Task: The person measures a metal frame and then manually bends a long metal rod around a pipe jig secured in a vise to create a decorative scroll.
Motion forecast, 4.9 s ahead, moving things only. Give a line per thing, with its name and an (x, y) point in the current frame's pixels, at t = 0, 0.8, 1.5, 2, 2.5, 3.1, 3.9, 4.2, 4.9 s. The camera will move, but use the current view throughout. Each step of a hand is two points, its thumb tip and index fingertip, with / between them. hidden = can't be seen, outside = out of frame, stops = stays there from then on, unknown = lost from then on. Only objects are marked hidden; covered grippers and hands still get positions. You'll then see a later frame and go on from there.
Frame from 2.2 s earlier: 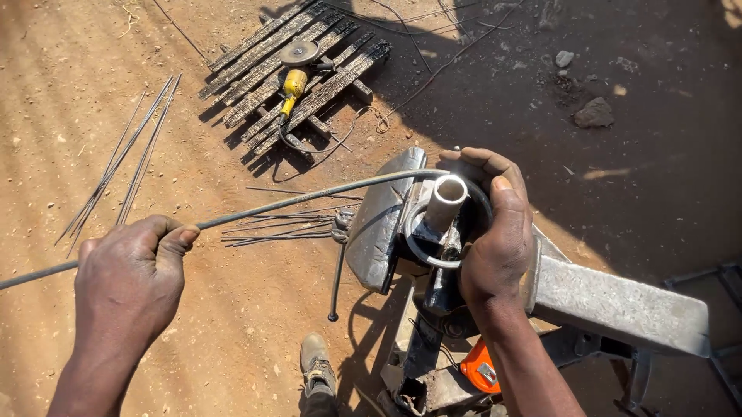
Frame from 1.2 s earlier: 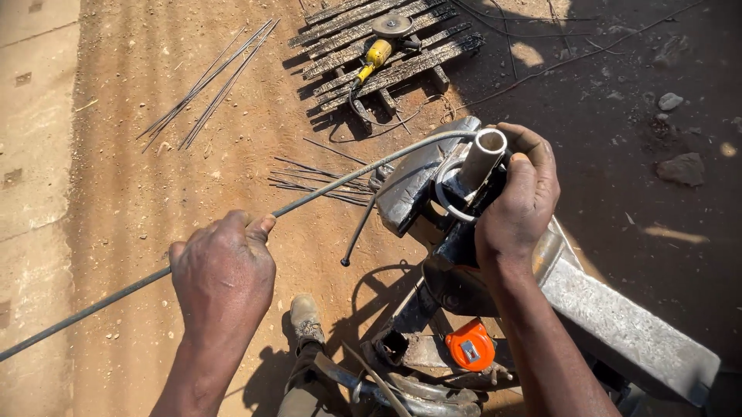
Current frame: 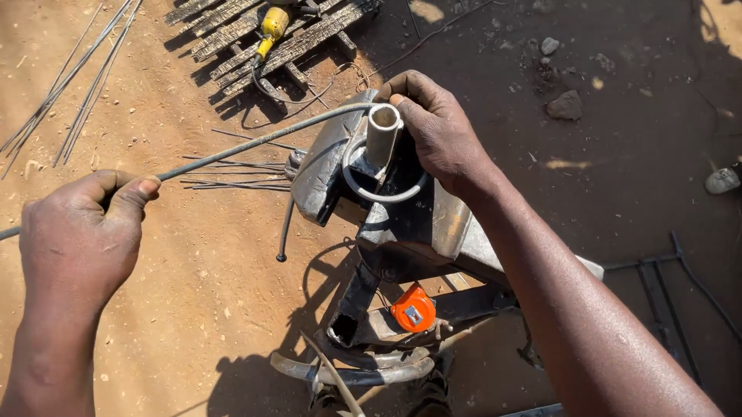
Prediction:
long metal rod with scrolled end: (261, 140) (230, 138) (214, 180) (234, 217) (256, 230) (263, 249) (284, 257) (284, 241) (258, 221)
left hand: (146, 180)/(140, 208) (108, 178)/(100, 196) (89, 260)/(75, 276) (146, 338)/(141, 356) (198, 369)/(215, 403) (218, 381)/(234, 407) (284, 400)/outside (270, 392)/outside (192, 381)/(209, 402)
right hand: (387, 93)/(377, 103) (387, 100)/(373, 103) (386, 92)/(376, 96) (380, 92)/(366, 91) (389, 86)/(363, 71) (331, 111)/(302, 122) (324, 111)/(299, 127) (332, 85)/(305, 100) (403, 60)/(347, 69)

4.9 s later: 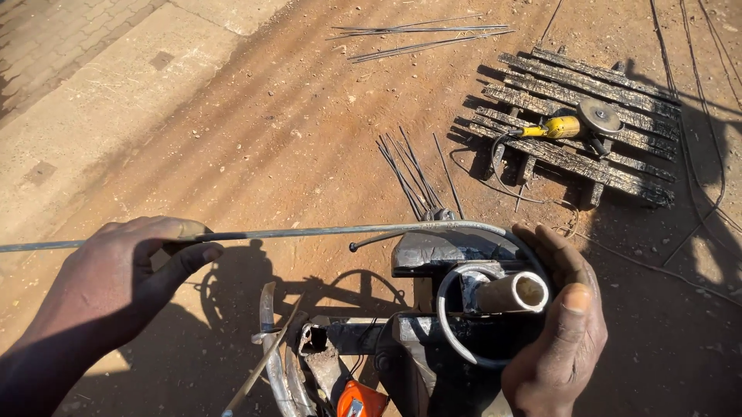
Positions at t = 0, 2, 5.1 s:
long metal rod with scrolled end: (354, 229) (343, 298) hidden
left hand: (213, 244)/(203, 265) outside unknown
right hand: (587, 292)/(542, 233) (550, 264)/(523, 223) outside

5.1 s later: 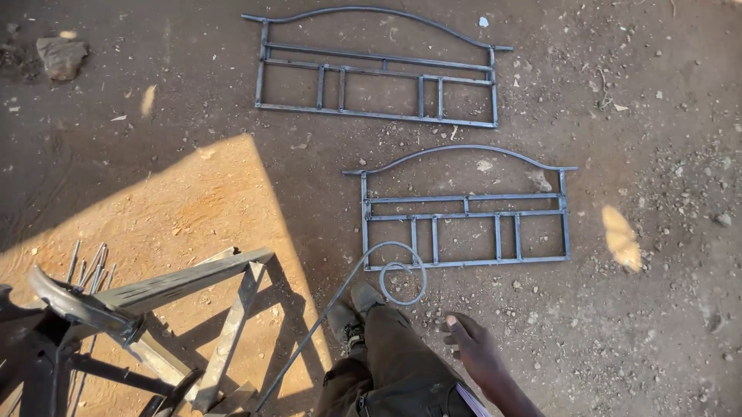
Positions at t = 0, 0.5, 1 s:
right hand: (452, 319)/(444, 314) (537, 341)/(528, 334) (540, 359)/(528, 346)

